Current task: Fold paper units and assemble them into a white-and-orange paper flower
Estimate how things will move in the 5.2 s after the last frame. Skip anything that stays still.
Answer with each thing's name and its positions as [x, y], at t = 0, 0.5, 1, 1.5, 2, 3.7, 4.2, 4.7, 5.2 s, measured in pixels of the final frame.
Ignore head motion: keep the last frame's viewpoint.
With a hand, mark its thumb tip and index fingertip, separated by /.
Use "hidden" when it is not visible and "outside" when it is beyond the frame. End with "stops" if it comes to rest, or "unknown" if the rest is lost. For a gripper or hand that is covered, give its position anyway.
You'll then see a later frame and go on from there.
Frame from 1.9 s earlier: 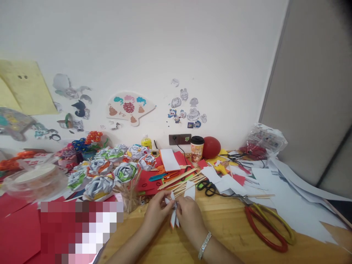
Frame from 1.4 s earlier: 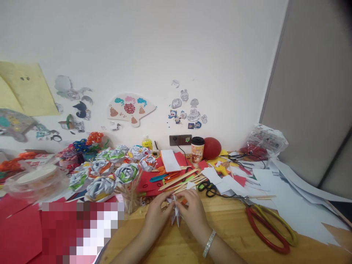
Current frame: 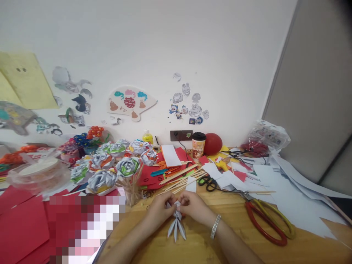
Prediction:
white-and-orange paper flower: [177, 213] [176, 211] [174, 212] [173, 212] [173, 212] [175, 203] [175, 200] [175, 200] [180, 214]
left hand: [175, 206]/[175, 208] [177, 199]/[173, 205] [174, 197]/[170, 202] [172, 197]/[170, 202] [172, 198]/[170, 202] [174, 197]/[175, 194] [175, 195]/[175, 197] [172, 196]/[174, 199] [180, 201]/[176, 204]
right hand: [177, 209]/[178, 205] [177, 206]/[175, 206] [177, 205]/[174, 208] [175, 209]/[173, 213] [173, 214]/[171, 211] unknown

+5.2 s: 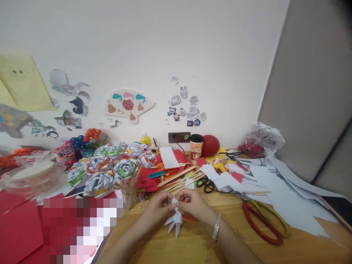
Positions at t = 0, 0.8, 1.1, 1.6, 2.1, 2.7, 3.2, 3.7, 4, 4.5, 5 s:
white-and-orange paper flower: [178, 216] [176, 214] [175, 213] [173, 211] [170, 213] [171, 212] [173, 202] [173, 200] [173, 202] [175, 207] [176, 213]
left hand: [179, 203]/[174, 206] [177, 207]/[174, 207] [173, 208]/[174, 212] [175, 200]/[172, 204] [176, 198]/[170, 203] [176, 198]/[170, 203] [174, 197]/[170, 194] [174, 197]/[174, 193] [173, 197]/[172, 194] [176, 202]/[175, 202] [178, 204]/[175, 204]
right hand: [177, 204]/[177, 204] [177, 205]/[179, 207] [177, 207]/[176, 208] [176, 202]/[173, 202] [172, 207]/[170, 205] [175, 200]/[171, 205] [182, 194]/[182, 194] [176, 196]/[173, 195] [175, 196]/[173, 195] [176, 199]/[177, 201] [174, 204]/[178, 200]

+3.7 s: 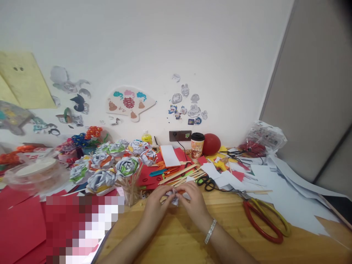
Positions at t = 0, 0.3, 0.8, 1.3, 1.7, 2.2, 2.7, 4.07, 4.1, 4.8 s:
white-and-orange paper flower: [174, 198] [174, 199] [176, 204] [177, 210] [177, 210] [176, 210] [172, 212] [169, 208] [170, 207] [175, 210]
left hand: [175, 194]/[175, 191] [174, 195]/[173, 192] [177, 199]/[176, 200] [179, 202]/[176, 202] [173, 203]/[172, 207] [175, 202]/[176, 202] [173, 194]/[169, 201] [169, 190]/[166, 198] [169, 190]/[166, 198] [176, 196]/[174, 197]
right hand: [176, 194]/[174, 192] [176, 194]/[174, 192] [177, 196]/[178, 198] [175, 201]/[178, 198] [176, 203]/[179, 202] [178, 202]/[178, 205] [172, 204]/[171, 208] [172, 203]/[166, 204] [172, 203]/[166, 205] [174, 197]/[171, 189]

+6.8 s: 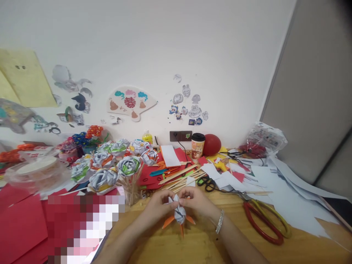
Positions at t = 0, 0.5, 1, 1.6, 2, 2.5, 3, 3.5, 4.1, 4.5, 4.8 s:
white-and-orange paper flower: [180, 214] [178, 211] [177, 218] [177, 215] [173, 215] [173, 212] [172, 210] [171, 208] [174, 211] [175, 206] [175, 204]
left hand: [180, 202]/[177, 204] [176, 199]/[173, 205] [179, 207]/[176, 208] [177, 202]/[176, 204] [178, 198]/[174, 203] [177, 194]/[173, 199] [173, 191]/[170, 198] [173, 190]/[169, 196] [178, 195]/[172, 195] [176, 196]/[175, 197] [176, 196]/[176, 193]
right hand: [177, 202]/[179, 200] [178, 200]/[180, 202] [176, 211]/[178, 205] [178, 205]/[178, 209] [175, 205]/[176, 210] [175, 203]/[172, 204] [174, 205]/[171, 206] [175, 206]/[168, 203] [175, 196]/[175, 197] [182, 196]/[178, 192] [180, 194]/[175, 192]

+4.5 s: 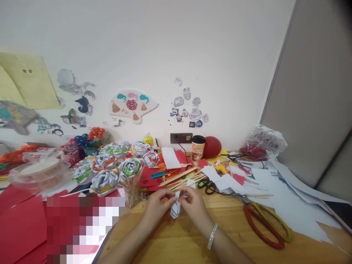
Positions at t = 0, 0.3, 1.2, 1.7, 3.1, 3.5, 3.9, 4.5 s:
white-and-orange paper flower: [175, 208] [175, 206] [178, 220] [177, 219] [175, 219] [174, 216] [170, 215] [169, 209]
left hand: [176, 198]/[175, 199] [176, 198]/[177, 195] [182, 204]/[176, 208] [178, 207]/[177, 209] [173, 211]/[173, 210] [177, 199]/[174, 208] [174, 196]/[169, 204] [170, 191]/[167, 199]
right hand: [183, 198]/[178, 194] [180, 196]/[175, 195] [177, 212]/[181, 206] [179, 209]/[181, 206] [177, 207]/[175, 212] [174, 206]/[170, 207] [173, 209]/[168, 210] [175, 205]/[167, 202]

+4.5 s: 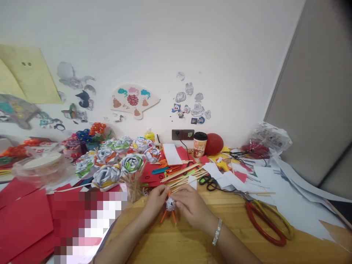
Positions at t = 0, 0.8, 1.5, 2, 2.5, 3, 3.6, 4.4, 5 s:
white-and-orange paper flower: [170, 205] [176, 199] [177, 199] [180, 198] [180, 202] [179, 214] [176, 212] [174, 212] [177, 214]
left hand: [172, 186]/[168, 195] [174, 186]/[171, 193] [177, 189]/[177, 188] [177, 193]/[176, 186] [178, 194]/[176, 195] [183, 203]/[178, 203] [180, 197]/[178, 199] [179, 195]/[172, 199] [178, 197]/[174, 200]
right hand: [177, 201]/[169, 198] [179, 191]/[178, 193] [183, 186]/[183, 191] [183, 187]/[183, 184] [180, 193]/[183, 193] [179, 201]/[182, 199] [181, 200]/[178, 202] [176, 202]/[173, 206] [178, 202]/[174, 207]

